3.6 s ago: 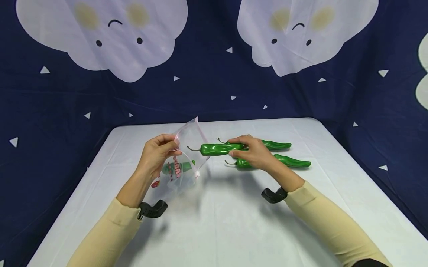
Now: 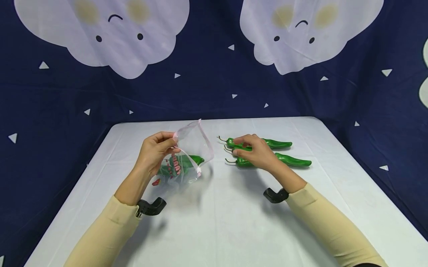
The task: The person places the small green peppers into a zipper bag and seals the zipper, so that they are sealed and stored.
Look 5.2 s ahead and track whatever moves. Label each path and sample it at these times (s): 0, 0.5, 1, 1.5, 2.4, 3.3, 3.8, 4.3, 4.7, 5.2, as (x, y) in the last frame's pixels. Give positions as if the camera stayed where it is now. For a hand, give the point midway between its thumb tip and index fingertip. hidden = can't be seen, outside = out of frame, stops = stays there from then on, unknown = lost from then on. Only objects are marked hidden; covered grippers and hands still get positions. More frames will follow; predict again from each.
green pepper: (292, 161) (292, 161) (292, 161) (292, 161) (292, 162) (293, 162) (293, 160) (293, 159) (295, 157) (296, 151)
right hand: (234, 147) (259, 151) (280, 154) (292, 156) (299, 162) (302, 162) (304, 160) (305, 160) (308, 157) (310, 153)

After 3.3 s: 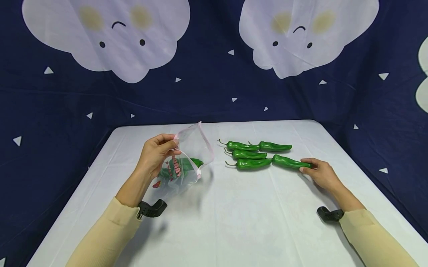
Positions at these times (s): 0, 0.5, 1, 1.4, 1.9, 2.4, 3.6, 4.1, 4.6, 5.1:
green pepper: (291, 163) (291, 162) (291, 161) (293, 158) (294, 153) (284, 149) (250, 145) (236, 147) (223, 150) (212, 152)
right hand: (302, 164) (303, 163) (304, 162) (308, 159) (309, 155) (299, 151) (264, 145) (250, 147) (237, 149) (225, 150)

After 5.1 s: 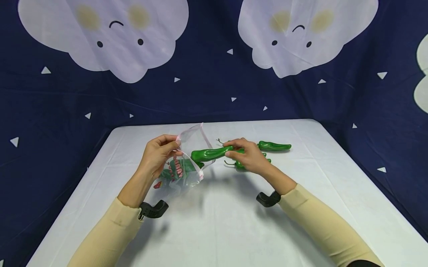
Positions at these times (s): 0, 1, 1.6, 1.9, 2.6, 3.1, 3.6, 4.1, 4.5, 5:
green pepper: (212, 154) (197, 158) (192, 159) (188, 160) (185, 168) hidden hidden hidden hidden hidden
right hand: (225, 150) (206, 152) (198, 154) (196, 155) (193, 152) (204, 149) (219, 146) (233, 149) (245, 151) (254, 154)

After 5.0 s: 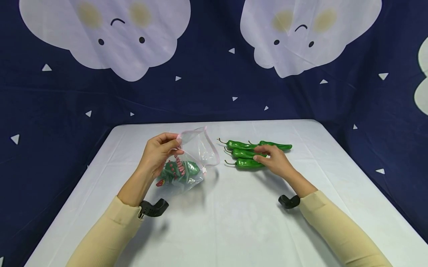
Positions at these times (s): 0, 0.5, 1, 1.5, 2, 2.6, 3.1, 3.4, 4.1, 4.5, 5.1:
green pepper: (251, 164) (251, 164) (252, 163) (252, 164) (253, 163) (253, 161) (253, 157) (255, 154) (250, 153) (241, 152) (229, 154)
right hand: (255, 153) (259, 157) (262, 160) (262, 161) (262, 162) (264, 159) (267, 155) (267, 152) (260, 149) (251, 149) (238, 149)

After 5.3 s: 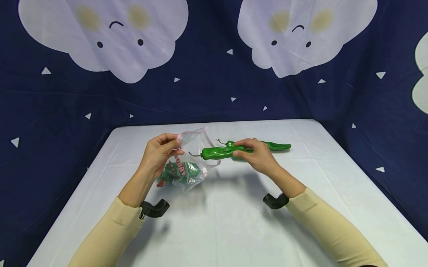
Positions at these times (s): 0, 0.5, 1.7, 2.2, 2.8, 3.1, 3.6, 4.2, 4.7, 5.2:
green pepper: (223, 153) (215, 155) (203, 157) (199, 157) (190, 162) stops
right hand: (234, 149) (226, 151) (209, 154) (205, 153) (199, 153) (203, 151) (213, 149) (229, 149) (242, 149) (249, 148)

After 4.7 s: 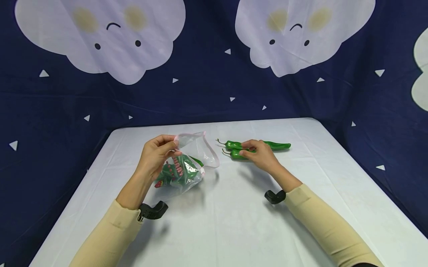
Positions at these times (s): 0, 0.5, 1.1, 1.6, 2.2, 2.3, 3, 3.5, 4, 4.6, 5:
green pepper: (239, 154) (239, 154) (239, 154) (246, 154) (246, 155) (247, 155) (250, 156) (250, 155) (246, 154) (239, 153) (229, 154)
right hand: (241, 149) (248, 148) (253, 149) (254, 151) (255, 153) (255, 153) (259, 154) (259, 153) (258, 152) (251, 151) (242, 151)

